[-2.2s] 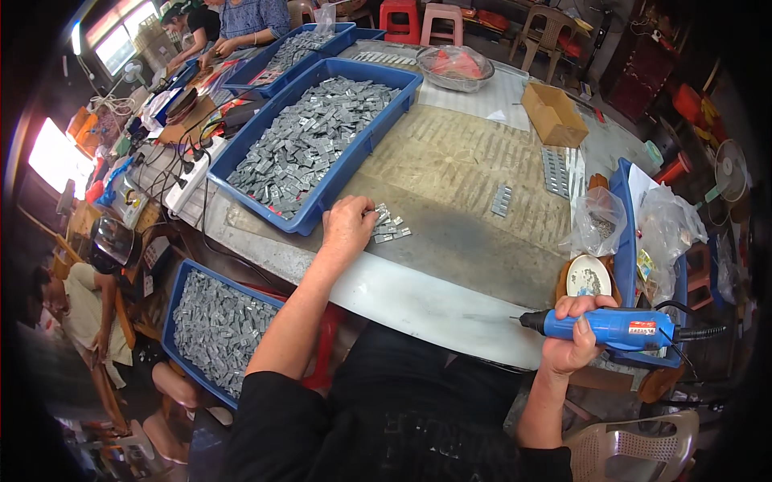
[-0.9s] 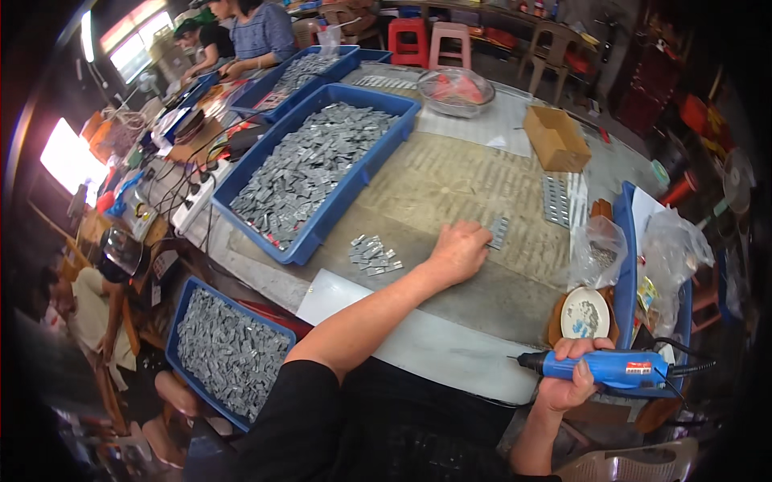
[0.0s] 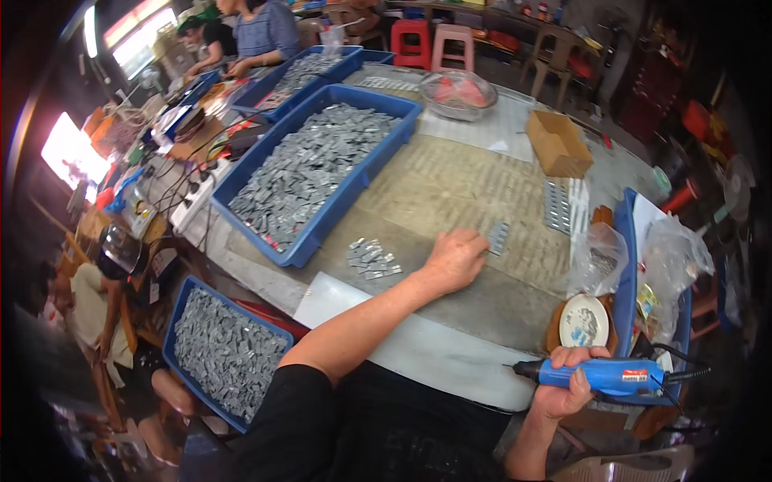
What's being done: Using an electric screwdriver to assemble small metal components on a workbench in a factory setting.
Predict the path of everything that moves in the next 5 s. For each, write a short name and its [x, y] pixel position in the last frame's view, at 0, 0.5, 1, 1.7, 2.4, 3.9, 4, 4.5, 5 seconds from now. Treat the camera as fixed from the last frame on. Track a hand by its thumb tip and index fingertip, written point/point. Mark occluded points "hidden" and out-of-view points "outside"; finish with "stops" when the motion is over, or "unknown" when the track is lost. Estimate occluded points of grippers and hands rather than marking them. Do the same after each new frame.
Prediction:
blue electric screwdriver: [601, 376] [601, 376] [601, 377] [603, 374] [592, 374] [605, 384] [611, 384] [642, 400] [650, 383]
small gray metal plate: [495, 252] [495, 252] [493, 250] [484, 265] [495, 291] [497, 295] [492, 293] [481, 293] [480, 293]
left hand: [480, 261]/[483, 250] [478, 259]/[483, 248] [478, 260]/[483, 252] [478, 268]/[479, 263] [486, 292]/[485, 289] [484, 295]/[485, 291] [477, 295]/[479, 287] [470, 297]/[473, 288] [492, 312]/[507, 301]
right hand: [579, 374]/[599, 345] [574, 375]/[598, 348] [574, 375]/[597, 348] [576, 374]/[598, 346] [589, 369]/[597, 342] [592, 379]/[614, 347] [592, 382]/[615, 347] [623, 381]/[650, 365] [634, 355]/[659, 350]

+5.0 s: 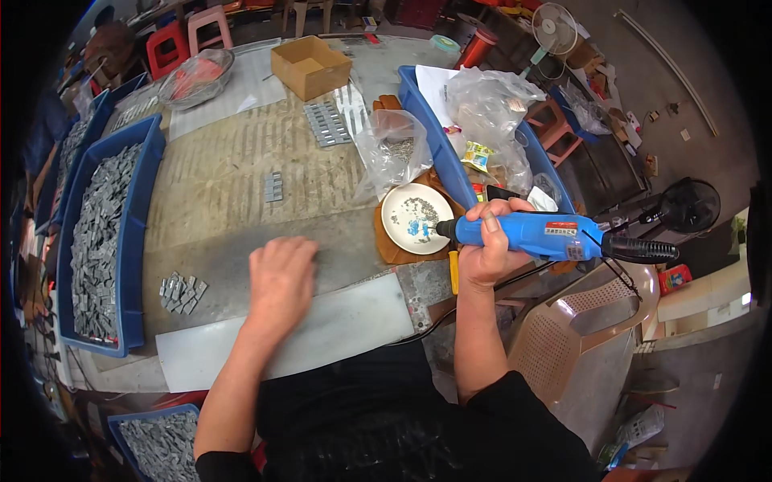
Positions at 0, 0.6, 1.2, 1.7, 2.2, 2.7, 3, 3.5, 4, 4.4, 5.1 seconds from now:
blue electric screwdriver: [531, 234] [528, 232] [507, 218] [501, 214] [514, 220] [524, 224] [528, 226] [531, 239] [525, 246] [516, 251] [493, 245]
left hand: [308, 267]/[313, 247] [399, 235]/[398, 225] [365, 257]/[367, 245] [364, 263]/[367, 252] [387, 252]/[388, 238] [408, 245]/[406, 235] [407, 245]/[406, 235] [399, 254]/[401, 249] [388, 261]/[391, 258] [380, 269]/[381, 266] [377, 270]/[374, 274]
right hand: [489, 217]/[519, 197] [490, 218]/[513, 197] [463, 209]/[486, 189] [459, 207]/[477, 188] [472, 212]/[495, 190] [487, 216]/[506, 192] [495, 221]/[510, 193] [492, 234]/[510, 201] [487, 247]/[500, 206] [472, 255]/[491, 209] [465, 247]/[473, 205]

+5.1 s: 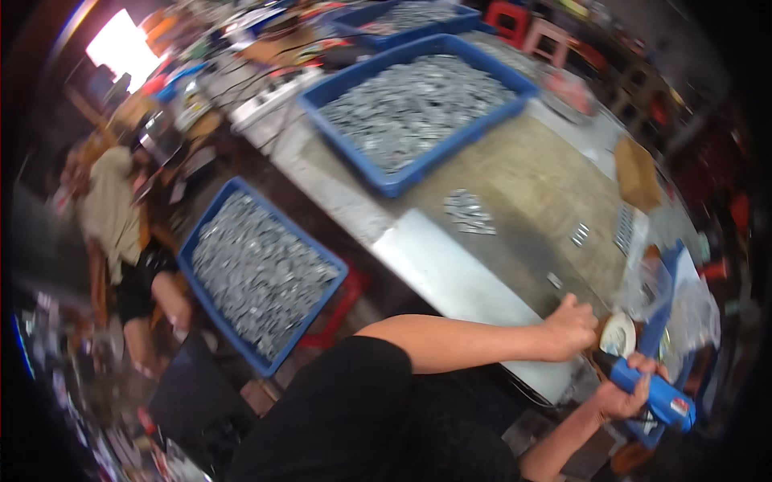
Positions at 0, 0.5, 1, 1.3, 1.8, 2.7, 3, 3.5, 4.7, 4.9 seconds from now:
blue electric screwdriver: [651, 392] [650, 381] [648, 381] [647, 381] [627, 365] [641, 392] [641, 387] [651, 373] [638, 289] [638, 289]
left hand: [580, 345]/[576, 346] [572, 345]/[574, 347] [569, 344]/[569, 347] [566, 342]/[564, 345] [556, 334]/[553, 334] [544, 342]/[550, 337] [540, 340]/[545, 336] [539, 295]/[549, 285] [544, 287]/[549, 280] [544, 287]/[550, 279]
right hand: [645, 379]/[661, 362] [648, 370]/[662, 355] [644, 372]/[659, 354] [641, 369]/[655, 351] [638, 361]/[646, 345] [625, 379]/[652, 359] [624, 375]/[648, 352] [631, 355]/[656, 338] [607, 270]/[628, 261] [607, 270]/[628, 261]

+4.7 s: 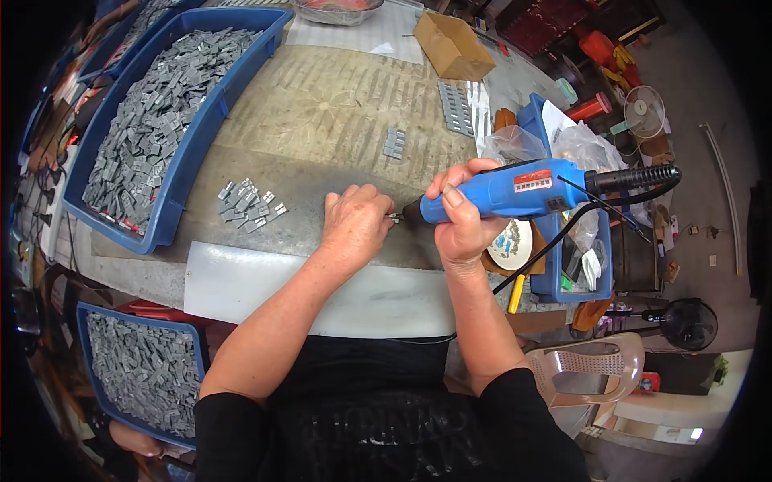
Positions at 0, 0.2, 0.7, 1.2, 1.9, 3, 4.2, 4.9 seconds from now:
blue electric screwdriver: [504, 192] [504, 192] [500, 190] [497, 190] [468, 170] [540, 260] [539, 273] [536, 288]
small gray metal plate: [393, 218] [393, 218] [393, 218] [393, 220] [393, 222] hidden hidden [238, 232]
right hand: [447, 188]/[474, 160] [446, 187]/[474, 160] [443, 188]/[471, 160] [439, 189]/[466, 162] [405, 181]/[429, 155] [521, 253]/[533, 217] [515, 267]/[527, 232] [498, 289]/[522, 247]

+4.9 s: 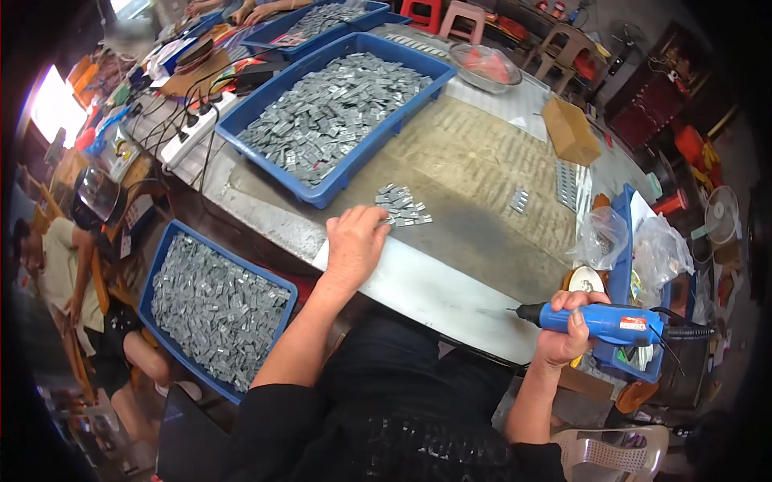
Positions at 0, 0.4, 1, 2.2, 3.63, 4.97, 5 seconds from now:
blue electric screwdriver: [602, 322] [600, 321] [605, 324] [621, 338] [637, 312] [629, 325] [629, 325]
small gray metal plate: [516, 208] [516, 208] [516, 208] [513, 215] [513, 263] stops
left hand: [385, 230]/[385, 219] [391, 227]/[392, 216] [452, 217]/[458, 204] [504, 219]/[507, 212] [501, 267]/[507, 258] [521, 304]/[521, 299] [521, 305]/[521, 300]
right hand: [575, 316]/[597, 289] [575, 315]/[595, 290] [577, 317]/[600, 294] [603, 330]/[619, 313] [621, 291]/[634, 288] [617, 317]/[631, 295] [617, 317]/[631, 295]

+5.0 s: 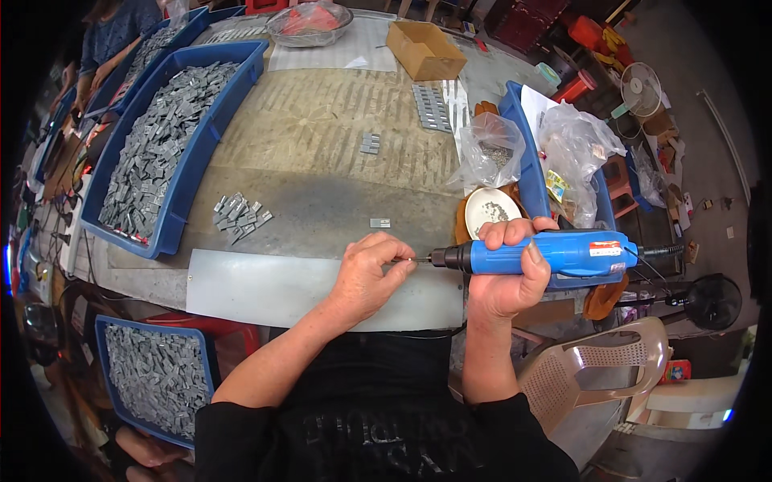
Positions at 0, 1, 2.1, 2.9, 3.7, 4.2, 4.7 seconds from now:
blue electric screwdriver: [552, 254] [547, 254] [481, 190] [477, 189] [454, 164] [474, 172] [517, 209]
right hand: [531, 251]/[543, 215] [519, 252]/[534, 216] [427, 191]/[452, 160] [426, 191]/[451, 159] [391, 184]/[413, 160] [429, 177]/[452, 148] [486, 202]/[497, 175]

